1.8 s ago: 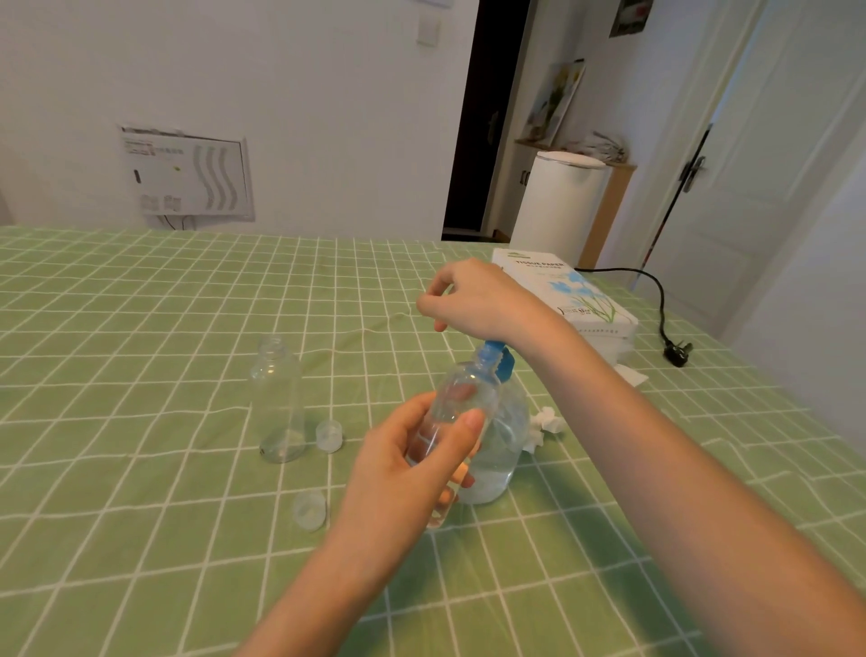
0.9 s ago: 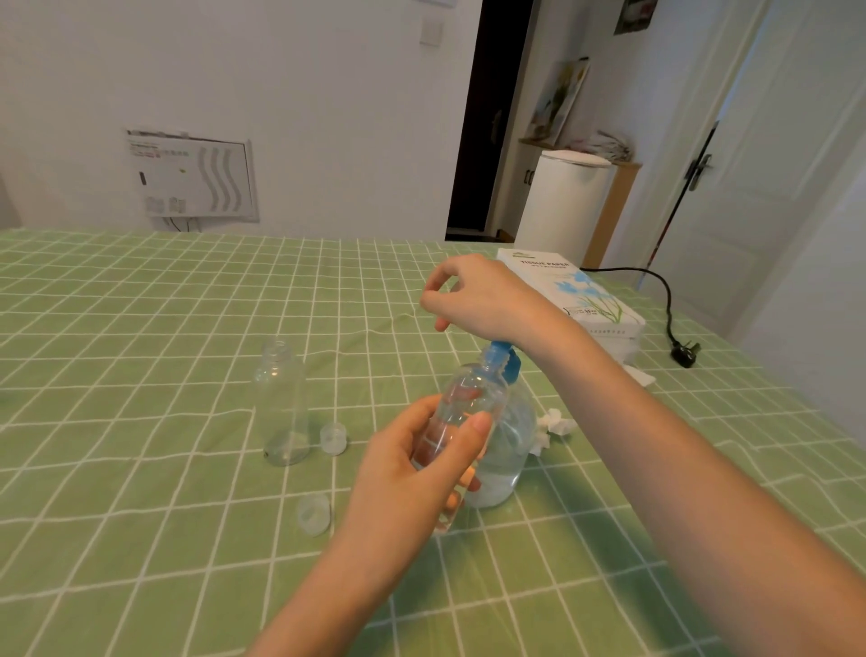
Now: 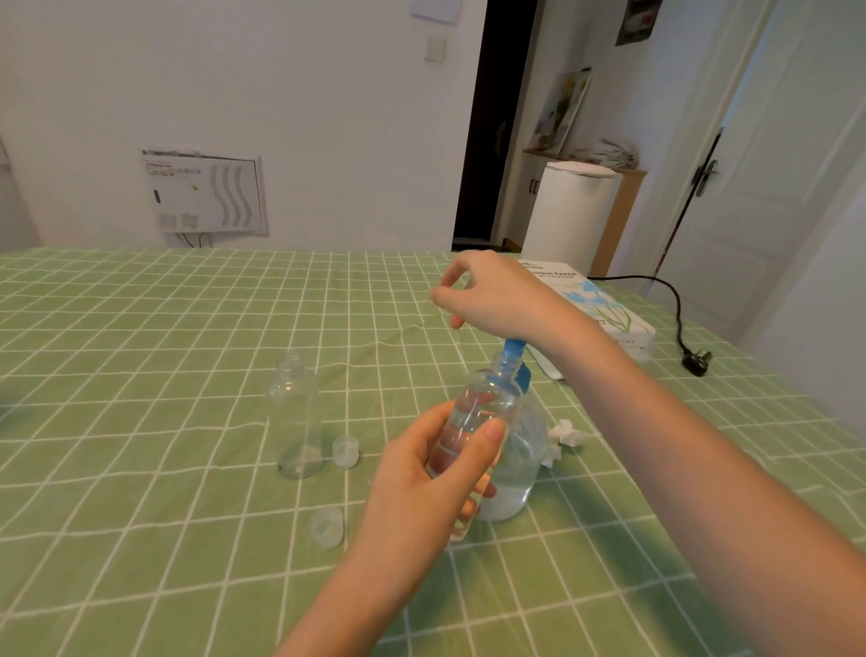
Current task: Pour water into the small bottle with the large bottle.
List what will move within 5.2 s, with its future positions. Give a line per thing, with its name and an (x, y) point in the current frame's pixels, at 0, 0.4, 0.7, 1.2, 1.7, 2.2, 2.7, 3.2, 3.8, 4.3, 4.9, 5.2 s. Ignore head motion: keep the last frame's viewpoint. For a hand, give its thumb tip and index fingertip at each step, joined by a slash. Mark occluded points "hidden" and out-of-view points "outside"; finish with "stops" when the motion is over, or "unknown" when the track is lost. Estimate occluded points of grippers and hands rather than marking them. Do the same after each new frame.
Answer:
right hand: (434, 290)/(443, 296) (431, 312)/(436, 320) (435, 292)/(438, 294) (434, 312)/(436, 319) (434, 305)/(438, 314) (448, 281)/(442, 289) (447, 316)/(451, 322) (448, 306)/(448, 312) (444, 319)/(443, 324) (437, 330)/(438, 333) stops

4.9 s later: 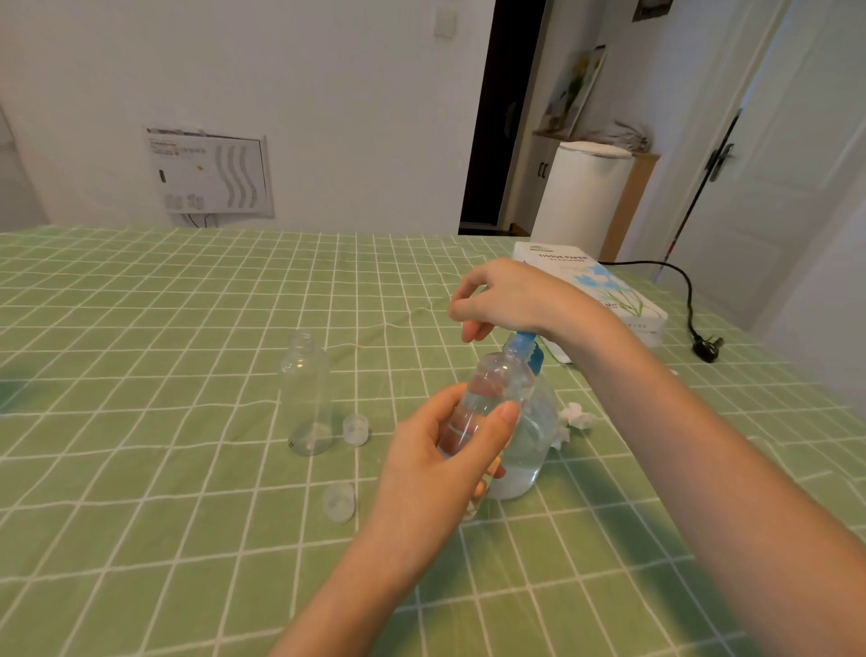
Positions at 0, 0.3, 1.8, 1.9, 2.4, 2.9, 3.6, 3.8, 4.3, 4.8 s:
left hand: (523, 413)/(529, 398) (520, 416)/(525, 399) (525, 419)/(527, 398) (527, 414)/(531, 396) (524, 419)/(525, 401) (528, 412)/(528, 383) (528, 419)/(524, 384) (527, 418)/(526, 383) (522, 420)/(520, 392) (533, 409)/(511, 364)
right hand: (448, 307)/(448, 311) (447, 309)/(447, 312) (448, 308)/(448, 311) (451, 298)/(450, 300) (449, 311)/(448, 313) (456, 298)/(448, 301) (458, 293)/(453, 299) (456, 297)/(450, 302) (457, 309)/(451, 312) (460, 290)/(449, 298)

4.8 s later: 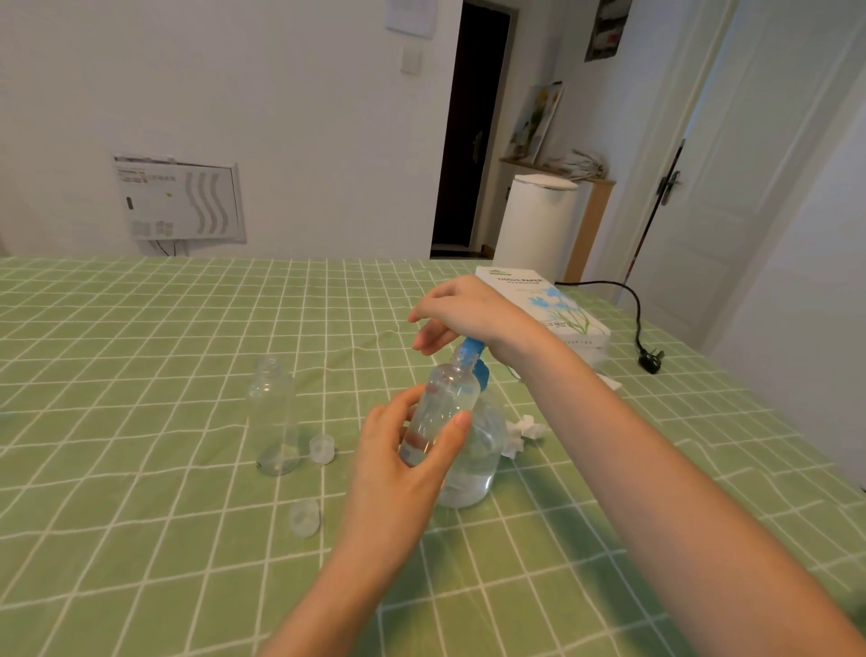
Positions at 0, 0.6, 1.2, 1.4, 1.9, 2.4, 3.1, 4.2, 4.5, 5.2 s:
small clear plastic bottle: (437, 423) (435, 423) (398, 472) (291, 473) (109, 454) (111, 459) (118, 461) stops
small clear plastic bottle: (275, 415) (275, 415) (275, 415) (275, 415) (275, 415) (275, 415) (275, 415) (406, 445) (436, 434) (442, 425)
left hand: (472, 419)/(456, 381) (462, 421)/(441, 378) (423, 458)/(394, 414) (322, 464)/(300, 406) (137, 444)/(112, 413) (142, 454)/(107, 423) (242, 515)/(219, 508) (443, 450)/(435, 439) (479, 436)/(468, 418) (474, 406)/(471, 404)
right hand: (416, 315)/(407, 322) (425, 313)/(407, 315) (455, 320)/(413, 350) (456, 321)/(413, 349) (458, 318)/(416, 351) (453, 320)/(413, 351) (452, 321)/(412, 352) (452, 321)/(409, 356) (456, 320)/(412, 353) (422, 282)/(411, 317)

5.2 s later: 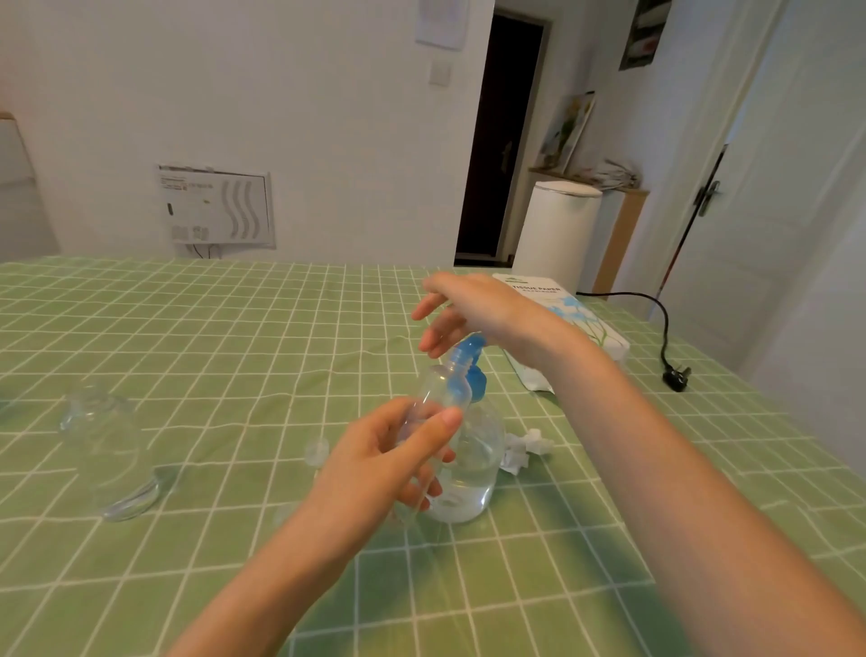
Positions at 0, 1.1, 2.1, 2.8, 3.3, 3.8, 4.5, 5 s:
left hand: (458, 415)/(462, 413) (460, 429)/(467, 422) (465, 421)/(468, 412) (464, 423)/(469, 415) (464, 427)/(469, 418) (463, 433)/(470, 424) (468, 430)/(472, 423) (466, 427)/(470, 418)
right hand: (422, 285)/(411, 321) (414, 321)/(414, 336) (405, 323)/(412, 333) (401, 318)/(405, 328) (400, 310)/(400, 320) (390, 331)/(395, 341) (391, 331)/(397, 338) (391, 308)/(389, 312)

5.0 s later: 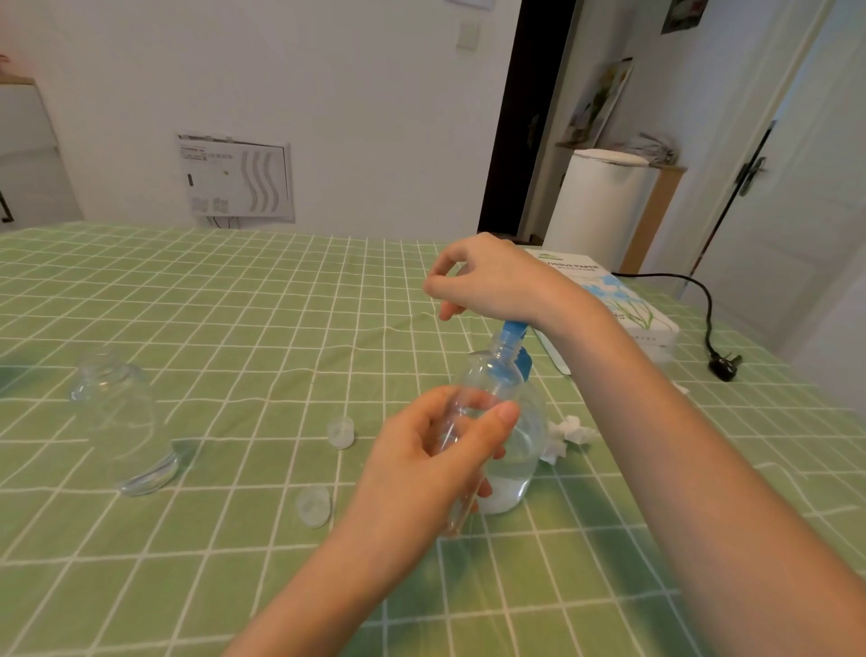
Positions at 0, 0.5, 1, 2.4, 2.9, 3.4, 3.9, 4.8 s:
right hand: (424, 280)/(421, 285) (424, 298)/(426, 306) (421, 303)/(424, 311) (422, 289)/(423, 297) (422, 305)/(427, 313) (422, 291)/(423, 297) (417, 303)/(419, 307) (416, 296)/(418, 301)

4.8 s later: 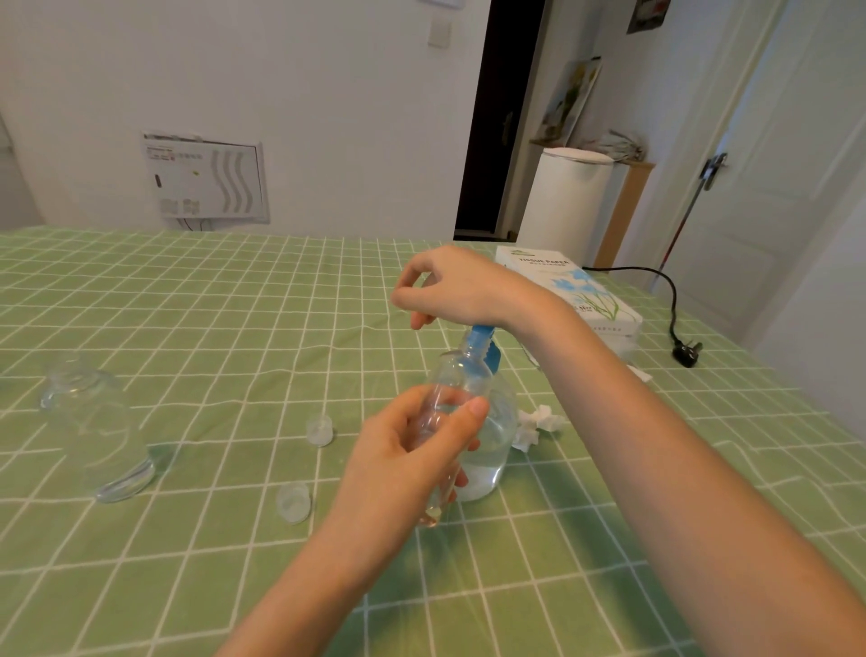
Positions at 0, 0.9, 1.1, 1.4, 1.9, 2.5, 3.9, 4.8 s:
right hand: (389, 294)/(391, 298) (386, 284)/(389, 289) (383, 291)/(388, 299) (387, 309)/(386, 319) (388, 294)/(389, 301) (385, 285)/(385, 291) (403, 257)/(414, 321) (412, 291)/(417, 330)

